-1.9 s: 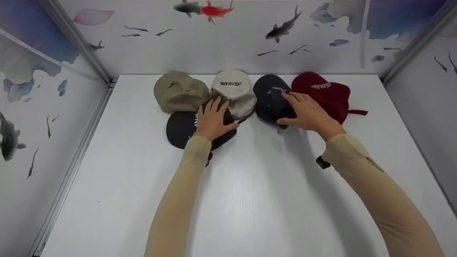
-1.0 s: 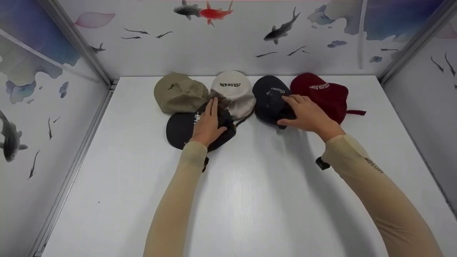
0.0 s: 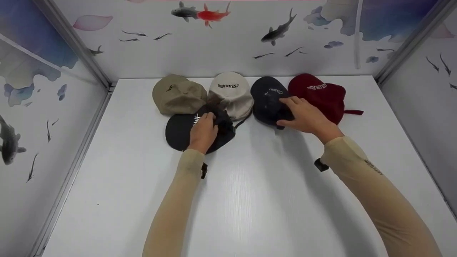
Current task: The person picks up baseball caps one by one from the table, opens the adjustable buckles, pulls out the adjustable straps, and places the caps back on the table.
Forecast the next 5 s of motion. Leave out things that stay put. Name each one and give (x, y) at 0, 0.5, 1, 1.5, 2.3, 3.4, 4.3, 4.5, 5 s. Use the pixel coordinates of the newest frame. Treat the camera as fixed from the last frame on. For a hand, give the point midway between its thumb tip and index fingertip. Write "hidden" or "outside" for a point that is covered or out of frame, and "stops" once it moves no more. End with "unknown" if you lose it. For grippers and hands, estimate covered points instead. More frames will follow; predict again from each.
black baseball cap with white logo: (201, 130) (216, 135) (232, 134) (245, 134) (245, 133) (252, 141) stops
left hand: (220, 123) (222, 120) (230, 118) (238, 115) (234, 111) (248, 130) (250, 127) (249, 128) (255, 138)
right hand: (282, 114) (279, 113) (270, 118) (260, 123) (265, 126) (271, 130) (253, 150) (254, 146) (260, 134)

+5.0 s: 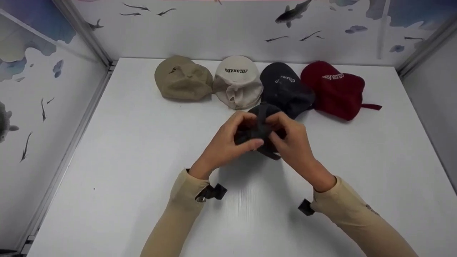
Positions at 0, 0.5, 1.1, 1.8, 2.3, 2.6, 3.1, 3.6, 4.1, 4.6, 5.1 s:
black baseball cap with white logo: (261, 131) (257, 129) (259, 145) (267, 149) (269, 152) stops
left hand: (264, 130) (258, 131) (258, 123) (270, 128) (276, 129) (272, 133) (271, 127) (270, 128) (268, 129) (267, 132) (270, 134)
right hand: (270, 125) (264, 129) (267, 139) (273, 133) (276, 135) (276, 134) (275, 134) (274, 135) (274, 136) (278, 134) (278, 132)

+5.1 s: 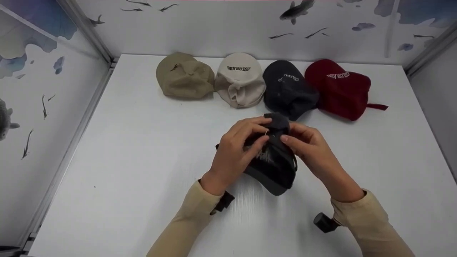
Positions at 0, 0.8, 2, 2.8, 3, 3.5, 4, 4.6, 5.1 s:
left hand: (272, 135) (276, 141) (269, 139) (272, 140) (271, 140) (265, 138) (261, 137) (271, 141) (265, 138)

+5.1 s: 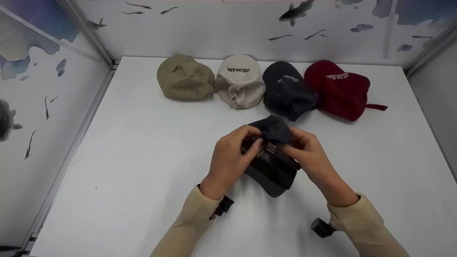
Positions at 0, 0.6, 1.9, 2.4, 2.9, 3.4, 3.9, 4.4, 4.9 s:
black baseball cap with white logo: (268, 156) (266, 156) (268, 155) (266, 155) (264, 155) (261, 159) (259, 171) (261, 177) (257, 183)
left hand: (264, 138) (254, 132) (261, 139) (244, 132) (238, 131) (254, 126) (271, 133) (267, 144) (267, 149)
right hand: (278, 142) (279, 142) (279, 141) (281, 146) (284, 148) (280, 157) (278, 165) (278, 165) (275, 171)

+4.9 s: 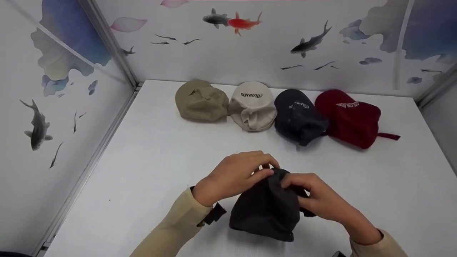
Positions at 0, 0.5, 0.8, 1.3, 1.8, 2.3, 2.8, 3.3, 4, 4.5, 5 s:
black baseball cap with white logo: (267, 205) (268, 199) (252, 187) (219, 168) (195, 156) (180, 148) (175, 141) (175, 135) stops
navy baseball cap: (300, 117) (300, 117) (300, 117) (300, 117) (300, 117) (299, 116) (297, 116) (297, 124) (298, 135) (297, 144) (294, 153)
left hand: (278, 170) (266, 169) (252, 165) (221, 153) (198, 142) (182, 133) (178, 125) (179, 121) (189, 123) (213, 126) (241, 137)
right hand: (286, 194) (287, 183) (290, 181) (298, 174) (312, 139) (312, 120) (312, 124) (310, 129) (310, 136) (308, 139) (304, 144)

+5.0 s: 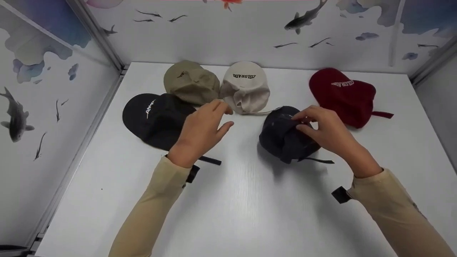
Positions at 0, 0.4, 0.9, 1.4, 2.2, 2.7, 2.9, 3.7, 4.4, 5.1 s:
navy baseball cap: (288, 135) (284, 143) (283, 149) (282, 151) (283, 150) (283, 148) (284, 147) (279, 138) (277, 134) (276, 134)
left hand: (234, 120) (252, 137) (263, 159) (264, 163) (264, 165) (265, 162) (264, 161) (260, 151) (252, 144) (251, 142)
right hand: (298, 125) (292, 130) (286, 134) (284, 135) (285, 131) (289, 128) (290, 127) (295, 132) (290, 141) (282, 148)

